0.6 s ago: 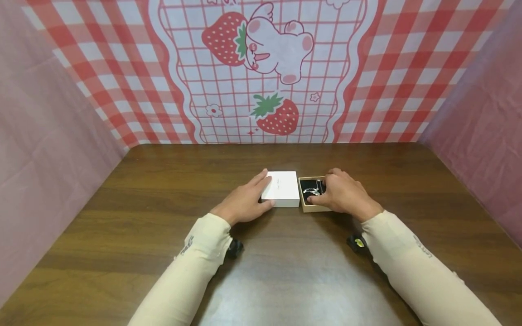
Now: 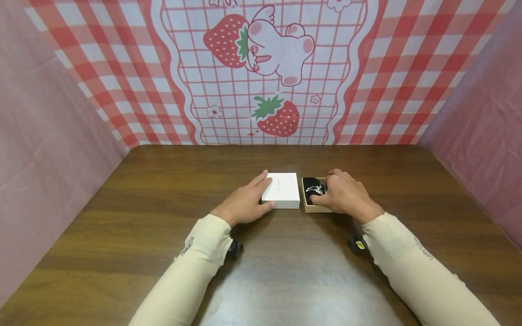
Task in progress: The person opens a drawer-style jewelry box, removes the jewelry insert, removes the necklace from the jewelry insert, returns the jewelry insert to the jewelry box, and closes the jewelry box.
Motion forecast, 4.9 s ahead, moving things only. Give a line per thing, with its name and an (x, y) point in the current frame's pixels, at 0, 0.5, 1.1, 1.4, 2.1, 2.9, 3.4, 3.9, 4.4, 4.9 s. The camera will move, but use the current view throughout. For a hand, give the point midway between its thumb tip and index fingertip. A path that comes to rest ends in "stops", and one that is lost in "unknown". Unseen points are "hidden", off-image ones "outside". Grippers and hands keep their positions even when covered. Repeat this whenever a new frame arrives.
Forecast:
black square jewelry insert: (316, 189) (317, 187) (318, 183) (318, 182) (317, 181) (314, 179) (312, 180) (305, 182) (297, 186) (293, 188)
silver necklace: (316, 189) (318, 186) (319, 182) (318, 180) (318, 179) (315, 179) (312, 179) (307, 182) (299, 187) (295, 190)
left hand: (277, 189) (277, 189) (277, 190) (278, 189) (279, 190) (281, 189) (284, 190) (288, 187) (289, 180) (288, 178)
right hand: (321, 192) (323, 190) (324, 183) (323, 182) (322, 178) (318, 178) (315, 179) (308, 182) (301, 185) (297, 187)

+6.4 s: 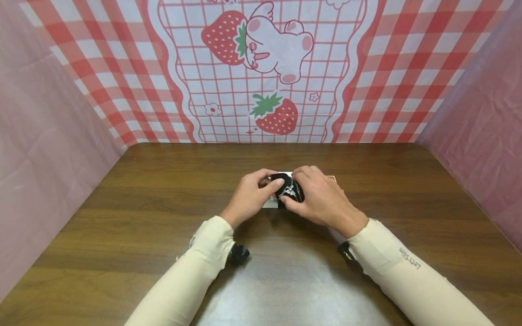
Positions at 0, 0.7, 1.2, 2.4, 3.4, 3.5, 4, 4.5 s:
black square jewelry insert: (289, 188) (285, 190) (285, 190) (279, 179) stops
silver necklace: (290, 191) (286, 187) (287, 189) (280, 179) stops
left hand: (287, 179) (283, 178) (282, 178) (272, 172) stops
right hand: (292, 189) (293, 181) (297, 179) (298, 188) stops

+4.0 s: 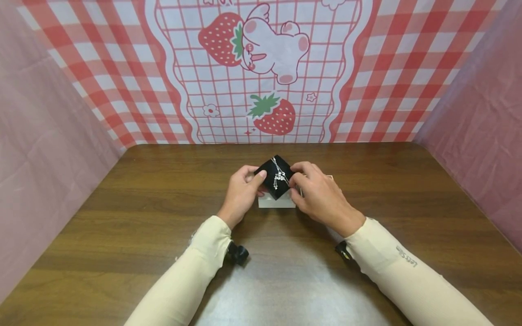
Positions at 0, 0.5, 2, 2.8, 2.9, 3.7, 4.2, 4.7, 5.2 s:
silver necklace: (280, 177) (281, 176) (282, 173) (285, 172) (285, 173) (287, 178) (289, 179) (290, 179) (293, 178)
right hand: (296, 188) (299, 188) (304, 181) (307, 179) (307, 179) (309, 176) (309, 175) (310, 173) (312, 170)

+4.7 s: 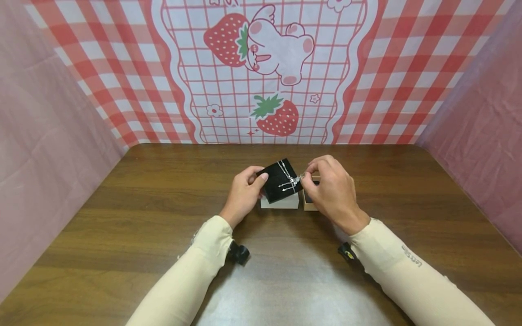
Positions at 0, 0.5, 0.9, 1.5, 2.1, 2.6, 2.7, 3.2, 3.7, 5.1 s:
black square jewelry insert: (280, 180) (280, 181) (280, 180) (280, 182) (282, 184) (283, 184) (283, 184) (284, 185) (284, 185) (288, 190)
silver necklace: (294, 180) (296, 179) (298, 177) (301, 173) (305, 168) (306, 167) (306, 167) (308, 168) (309, 172) (298, 182)
right hand: (313, 174) (316, 171) (318, 169) (321, 165) (324, 161) (326, 158) (327, 159) (328, 160) (324, 161) (308, 173)

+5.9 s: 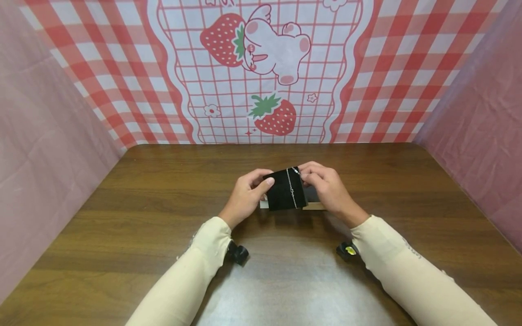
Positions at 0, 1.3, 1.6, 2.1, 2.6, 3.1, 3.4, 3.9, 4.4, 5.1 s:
silver necklace: (294, 178) (306, 178) (307, 178) (308, 179) (308, 178) (309, 176) (310, 176) (312, 178) (316, 182) (317, 178)
right hand: (306, 179) (312, 168) (313, 167) (314, 167) (314, 167) (316, 167) (316, 167) (320, 164) (327, 159) (335, 157)

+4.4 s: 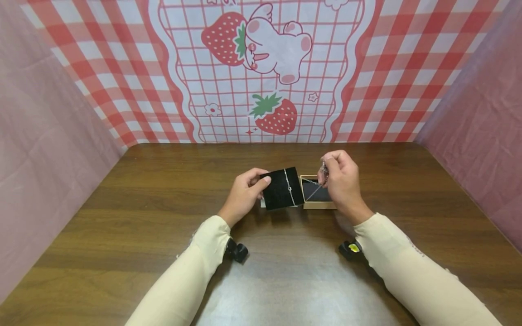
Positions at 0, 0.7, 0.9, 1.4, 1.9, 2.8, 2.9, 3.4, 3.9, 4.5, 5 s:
silver necklace: (317, 181) (318, 177) (317, 179) (317, 177) (316, 179) (313, 181) (313, 181) (314, 178) (317, 176) (323, 176) (332, 178)
right hand: (328, 159) (336, 156) (334, 156) (336, 154) (331, 155) (334, 154) (335, 154) (338, 153) (340, 152) (344, 149) (348, 147)

